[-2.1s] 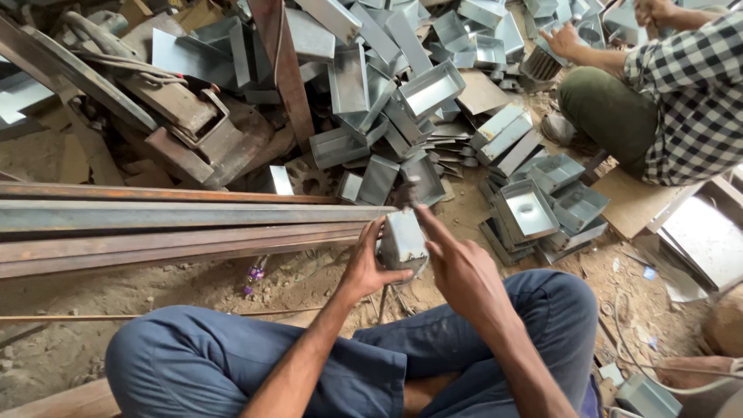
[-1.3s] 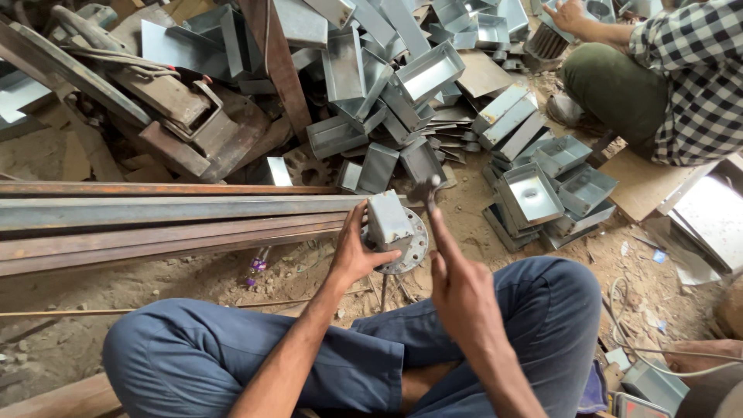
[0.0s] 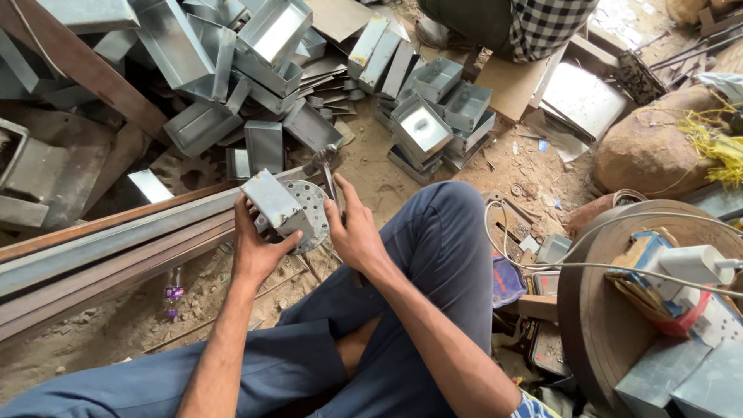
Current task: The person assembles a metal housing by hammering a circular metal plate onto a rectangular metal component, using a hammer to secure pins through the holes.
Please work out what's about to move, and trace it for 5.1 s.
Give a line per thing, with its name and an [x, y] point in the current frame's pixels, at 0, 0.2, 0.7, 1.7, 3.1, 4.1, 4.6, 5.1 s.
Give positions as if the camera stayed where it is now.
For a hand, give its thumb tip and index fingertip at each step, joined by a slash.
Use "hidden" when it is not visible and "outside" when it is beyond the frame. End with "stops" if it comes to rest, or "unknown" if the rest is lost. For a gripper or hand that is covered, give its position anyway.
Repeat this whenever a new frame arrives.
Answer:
rectangular sheet-metal box: [274, 206] [274, 206] [275, 203] [279, 210] [270, 226] [261, 240] [277, 218] [248, 202]
ball-peen hammer: [336, 200] [336, 201] [339, 198] [341, 194] [294, 204] [317, 213] [317, 210] [303, 224]
left hand: [302, 237]/[248, 188] [304, 235]/[251, 187] [306, 234]/[249, 188] [311, 233]/[251, 190] [280, 236]/[253, 229] [262, 223]/[260, 221] [268, 213]/[255, 228] [280, 225]/[207, 193]
right hand: [329, 202]/[338, 174] [327, 200]/[337, 178] [327, 199]/[334, 191] [315, 201]/[327, 181] [298, 231]/[293, 185] [310, 219]/[314, 181] [311, 218]/[318, 183] [304, 244]/[299, 195]

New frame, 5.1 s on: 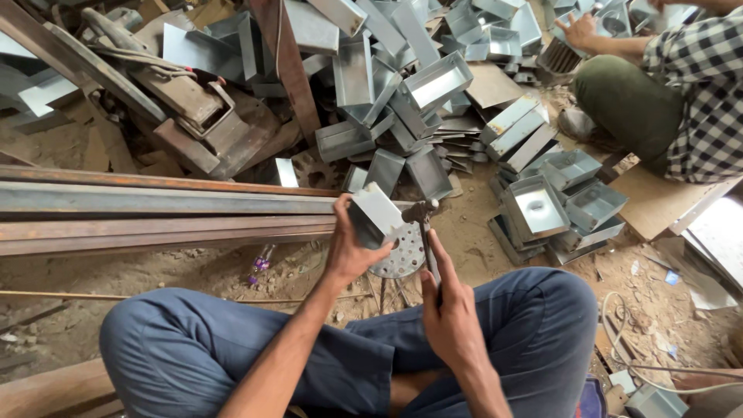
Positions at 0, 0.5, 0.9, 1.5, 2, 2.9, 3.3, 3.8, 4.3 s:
rectangular sheet-metal box: [375, 216] [373, 221] [376, 221] [373, 223] [377, 219] [383, 269] [355, 227] [373, 228] [366, 230]
ball-peen hammer: [430, 253] [417, 258] [462, 259] [459, 234] [452, 240] [445, 239] [429, 236] [405, 250] [432, 237]
left hand: [392, 245]/[347, 197] [393, 250]/[358, 200] [392, 249]/[357, 200] [389, 237]/[348, 204] [366, 216]/[365, 211] [384, 274]/[386, 243] [349, 206]/[347, 209] [365, 214]/[353, 209] [360, 214]/[343, 209]
right hand: [425, 271]/[436, 227] [419, 284]/[424, 234] [448, 287]/[465, 241] [438, 238]/[444, 224] [413, 240]/[443, 232] [411, 245]/[437, 232] [427, 236]/[429, 232] [405, 261]/[419, 213] [417, 260]/[445, 218]

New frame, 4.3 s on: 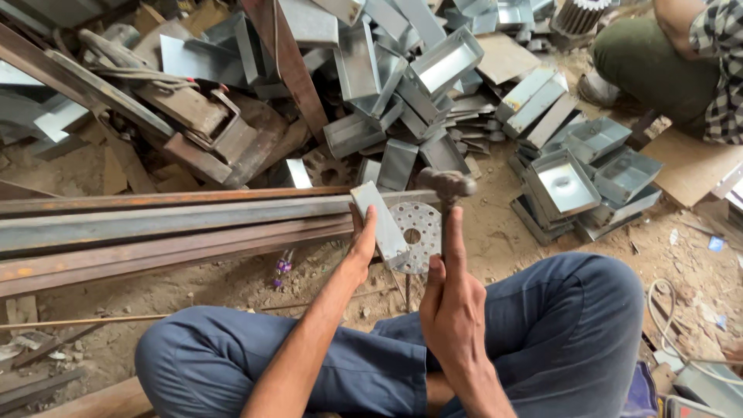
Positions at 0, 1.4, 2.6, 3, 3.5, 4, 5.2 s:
rectangular sheet-metal box: [380, 224] [362, 204] [382, 203] [385, 201] [385, 197] [385, 193] [392, 195]
ball-peen hammer: [448, 232] [468, 236] [448, 233] [450, 232] [444, 231] [428, 235] [439, 234]
left hand: [372, 210]/[354, 204] [377, 213]/[324, 187] [402, 235]/[363, 186] [405, 233]/[365, 183] stops
right hand: [435, 258]/[461, 212] [462, 224]/[478, 193] [447, 252]/[455, 211] [450, 222]/[442, 199] [445, 254]/[451, 205] [429, 260]/[423, 213] [431, 262]/[436, 214]

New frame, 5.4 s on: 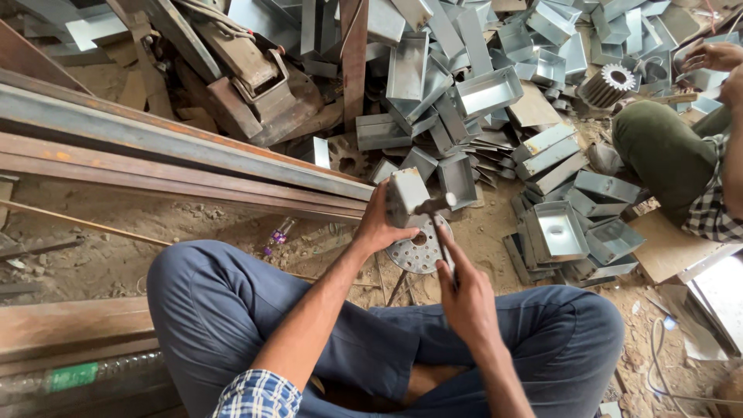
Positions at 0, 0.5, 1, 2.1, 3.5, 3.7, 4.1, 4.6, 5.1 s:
rectangular sheet-metal box: [407, 197] [389, 231] [384, 239] [386, 241] [388, 233] stops
ball-peen hammer: [443, 242] [443, 219] [450, 205] [454, 202] [458, 210] [464, 206] [453, 200] [452, 202] [450, 209]
left hand: [417, 237]/[390, 178] [398, 227]/[379, 204] [392, 227]/[388, 230] [397, 226]/[396, 234] [396, 222]/[384, 225] [398, 219]/[383, 220] [399, 220]/[389, 222] [396, 220]/[386, 223] [393, 219]/[385, 224]
right hand: [440, 263]/[447, 222] [440, 229]/[446, 197] [441, 220]/[453, 184] [440, 225]/[454, 186] [450, 222]/[467, 182] [448, 223]/[465, 188] [440, 218]/[454, 182] [441, 220]/[452, 186] [440, 226]/[453, 190]

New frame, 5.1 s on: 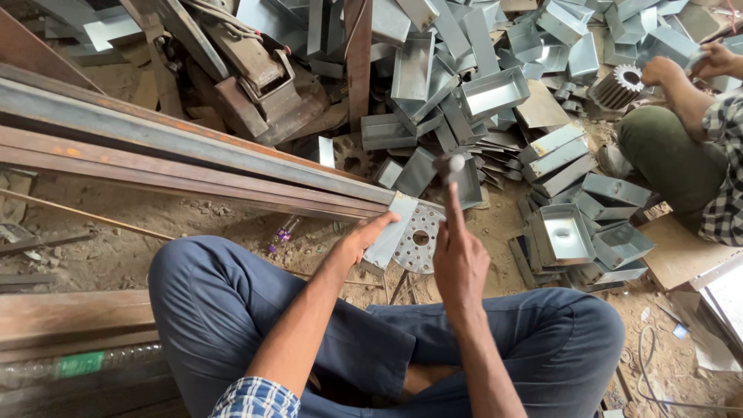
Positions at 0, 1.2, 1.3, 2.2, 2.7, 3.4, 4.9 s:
rectangular sheet-metal box: [389, 231] [408, 195] [410, 195] [411, 193] [413, 195] [410, 195] [392, 234]
ball-peen hammer: [452, 209] [463, 251] [466, 244] [483, 230] [475, 228] [455, 232] [465, 204]
left hand: [395, 218]/[387, 223] [415, 230]/[386, 174] [415, 230]/[387, 174] [415, 229]/[387, 174] [417, 231]/[389, 173] [419, 232]/[388, 174] [397, 212]/[394, 209]
right hand: [441, 226]/[454, 189] [459, 271]/[471, 229] [462, 265]/[473, 222] [468, 246]/[487, 210] [461, 249]/[480, 209] [451, 249]/[466, 210] [458, 224]/[467, 187]

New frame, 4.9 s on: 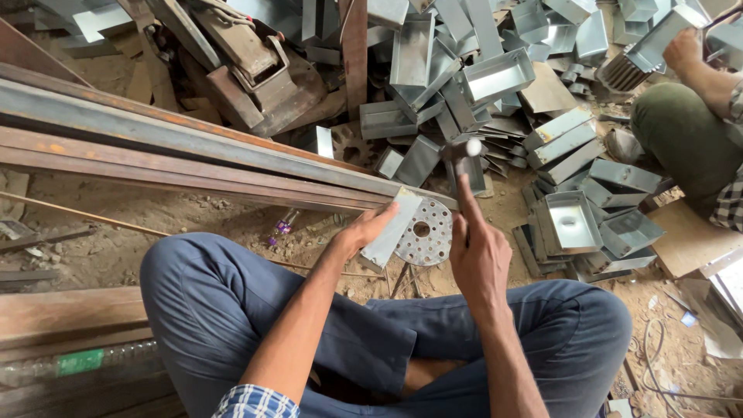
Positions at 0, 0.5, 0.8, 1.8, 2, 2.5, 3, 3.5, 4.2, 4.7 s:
rectangular sheet-metal box: [390, 229] [387, 230] [386, 232] [388, 230] [390, 224] [398, 183] [396, 182] [397, 184] [402, 187] [399, 190]
ball-peen hammer: [462, 197] [432, 208] [426, 214] [426, 213] [445, 216] [457, 223] [442, 237] [473, 251] [471, 216] [490, 210]
left hand: [394, 206]/[392, 203] [394, 205]/[391, 201] [395, 206]/[394, 203] [395, 206]/[393, 209] [398, 204]/[395, 204] [416, 217]/[377, 164] [412, 218]/[376, 165] stops
right hand: [456, 217]/[465, 179] [425, 225]/[431, 187] [427, 225]/[431, 186] [426, 221]/[431, 187] [436, 224]/[443, 192] [448, 236]/[462, 198] [443, 253]/[446, 213] [461, 245]/[458, 232] [462, 228]/[473, 187] [485, 226]/[495, 186]

